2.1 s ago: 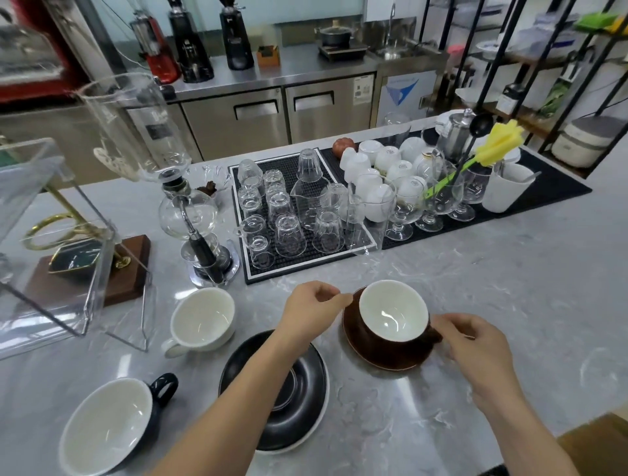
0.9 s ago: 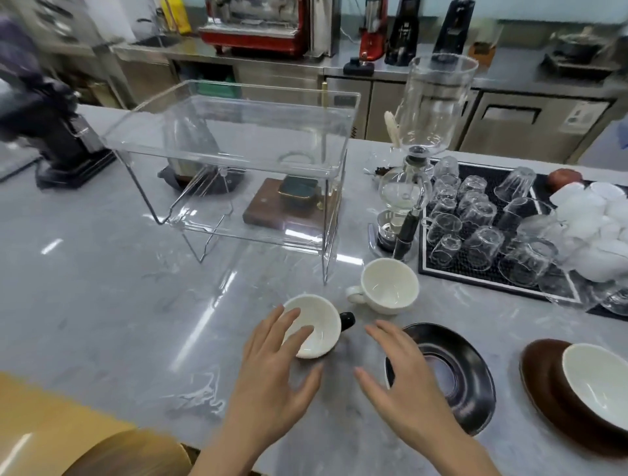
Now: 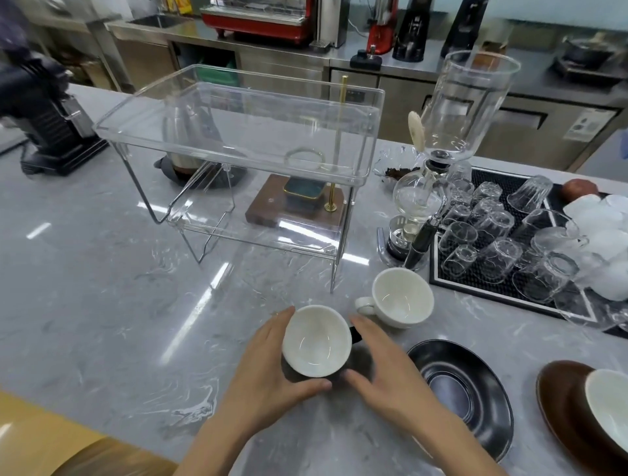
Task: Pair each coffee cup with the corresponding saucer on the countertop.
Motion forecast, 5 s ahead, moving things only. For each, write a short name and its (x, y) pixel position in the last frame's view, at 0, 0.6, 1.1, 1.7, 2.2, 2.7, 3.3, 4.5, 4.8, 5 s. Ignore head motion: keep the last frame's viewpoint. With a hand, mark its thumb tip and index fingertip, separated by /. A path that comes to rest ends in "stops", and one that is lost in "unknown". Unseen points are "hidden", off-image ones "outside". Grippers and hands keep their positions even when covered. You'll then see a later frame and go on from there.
black coffee cup with white interior: (318, 343) (316, 346) (346, 350) (431, 365) (462, 386) (469, 396) (469, 396) (461, 394) stops
left hand: (333, 388)/(305, 308) (325, 396)/(314, 323) (358, 414)/(335, 316) (447, 434)/(424, 321) (473, 450)/(502, 374) (476, 461)/(503, 378) (474, 459)/(498, 372) (404, 343)/(407, 357) stops
right hand: (341, 373)/(340, 321) (363, 344)/(346, 334) (399, 354)/(389, 336) (486, 384)/(479, 369) (512, 412)/(507, 400) (519, 425)/(521, 411) (514, 425)/(522, 419) (545, 433)/(535, 419) (537, 425)/(526, 416) (534, 424)/(524, 414)

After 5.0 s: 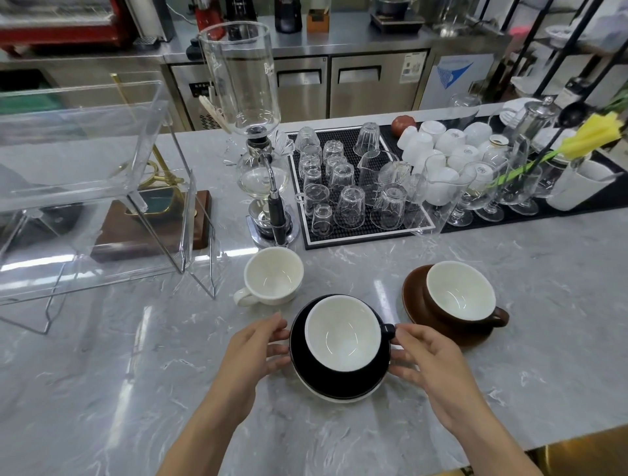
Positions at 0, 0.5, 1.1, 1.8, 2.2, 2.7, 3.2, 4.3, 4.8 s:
black coffee cup with white interior: (343, 336) (343, 336) (340, 333) (308, 342) (259, 355) (181, 387) (156, 404) stops
black saucer: (341, 378) (342, 378) (339, 379) (306, 396) (254, 414) (177, 447) (158, 458) (181, 432) (181, 432)
left hand: (278, 317)/(290, 329) (301, 326)/(304, 329) (308, 333)/(296, 325) (273, 352)/(258, 332) (220, 372)/(207, 356) (142, 405)/(126, 399) (119, 421)/(105, 414) (116, 420)/(82, 403) (175, 402)/(167, 369)
right hand: (397, 332)/(392, 327) (379, 327)/(381, 324) (371, 329)/(377, 317) (340, 331)/(352, 309) (293, 341)/(304, 321) (215, 367)/(232, 344) (191, 383)/(211, 359) (182, 386)/(208, 346) (228, 383)/(237, 345)

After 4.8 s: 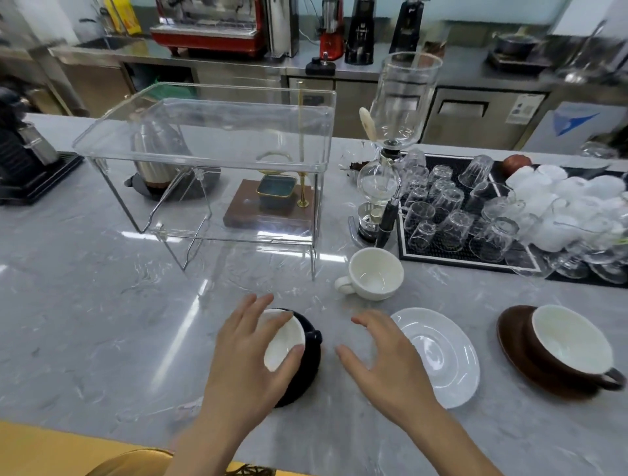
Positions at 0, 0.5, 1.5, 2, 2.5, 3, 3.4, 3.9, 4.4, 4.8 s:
white coffee cup: (375, 274) (375, 274) (376, 270) (375, 272) (409, 285) (438, 328) (439, 343) stops
left hand: (300, 347)/(291, 320) (353, 352)/(339, 321) (356, 301)/(352, 277) (349, 283)/(353, 285) (370, 296)/(381, 293) (395, 334)/(403, 335) (397, 349)/(405, 346) (396, 356)/(406, 350) (394, 356)/(408, 354) (398, 356)/(404, 345)
right hand: (339, 347)/(348, 319) (376, 351)/(381, 317) (380, 289)/(388, 250) (374, 287)/(384, 239) (403, 313)/(423, 249) (430, 365)/(452, 293) (436, 380)/(450, 307) (435, 389)/(450, 314) (434, 387)/(457, 311) (432, 387)/(456, 313)

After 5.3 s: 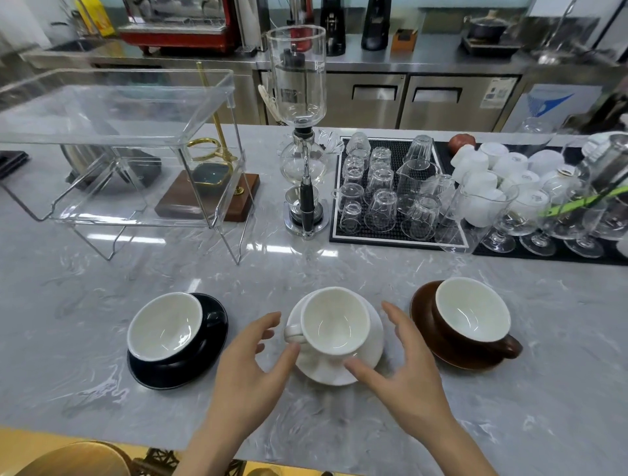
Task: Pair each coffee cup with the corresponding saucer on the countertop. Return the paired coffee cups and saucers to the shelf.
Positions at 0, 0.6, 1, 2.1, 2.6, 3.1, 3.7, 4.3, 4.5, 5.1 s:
white coffee cup: (335, 321) (335, 321) (335, 321) (336, 322) (294, 293) (175, 269) (97, 235) (106, 204) (119, 191) (146, 159)
white saucer: (335, 359) (335, 359) (335, 359) (336, 358) (304, 335) (203, 314) (131, 280) (128, 245) (137, 230) (155, 194)
left hand: (295, 345)/(281, 314) (300, 352)/(282, 323) (300, 351)/(285, 327) (309, 327)/(283, 318) (257, 303)/(224, 304) (109, 282)/(89, 288) (20, 240)/(7, 248) (36, 195)/(39, 218) (57, 181)/(52, 204) (98, 146)/(102, 175)
right hand: (346, 366)/(381, 310) (359, 360)/(380, 321) (367, 350)/(385, 321) (361, 314)/(378, 299) (326, 283)/(345, 268) (211, 259)/(235, 250) (128, 225)/(159, 235) (121, 188)/(146, 203) (136, 173)/(156, 188) (157, 142)/(169, 156)

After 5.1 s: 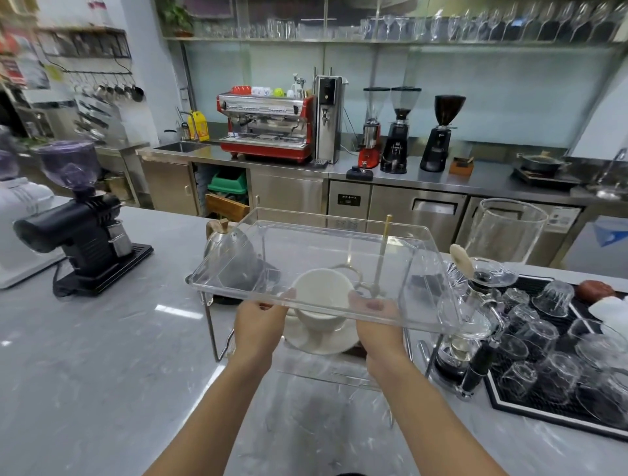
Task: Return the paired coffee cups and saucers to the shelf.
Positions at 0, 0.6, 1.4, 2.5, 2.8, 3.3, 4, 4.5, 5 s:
black coffee cup with white interior: outside outside outside outside outside outside outside outside (350, 442)
left hand: (296, 289)/(285, 314) (301, 289)/(289, 308) (312, 391)/(309, 366) outside outside outside outside outside (298, 446)/(273, 441)
right hand: (349, 289)/(355, 302) (350, 293)/(351, 309) (336, 375)/(338, 339) outside outside outside outside outside (391, 430)/(392, 438)

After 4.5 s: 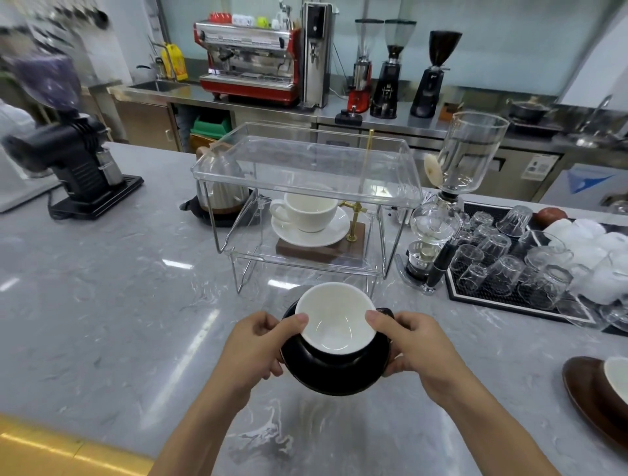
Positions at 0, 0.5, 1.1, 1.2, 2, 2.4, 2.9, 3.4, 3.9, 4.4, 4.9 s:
black coffee cup with white interior: (336, 323) (329, 275) (300, 189) (294, 168) (278, 106) (280, 113) (279, 121) (276, 121) (276, 119) (283, 114) (283, 114)
black saucer: (335, 368) (328, 324) (300, 236) (294, 212) (280, 131) (282, 134) (281, 143) (278, 145) (278, 144) stops
left hand: (305, 320)/(284, 338) (291, 266)/(271, 287) (251, 165)/(243, 207) (246, 142)/(239, 187) (249, 93)/(233, 123) (253, 99)/(237, 125) (252, 109)/(241, 130) (252, 110)/(234, 129) (245, 105)/(227, 126) (286, 87)/(266, 86) (389, 140)/(376, 88)
right hand: (365, 314)/(370, 336) (362, 266)/(363, 281) (339, 167)/(357, 180) (331, 144)/(348, 158) (303, 88)/(319, 107) (303, 99)/(318, 114) (302, 110)/(316, 126) (300, 109)/(314, 128) (304, 100)/(321, 127) (319, 93)/(336, 89) (397, 130)/(415, 75)

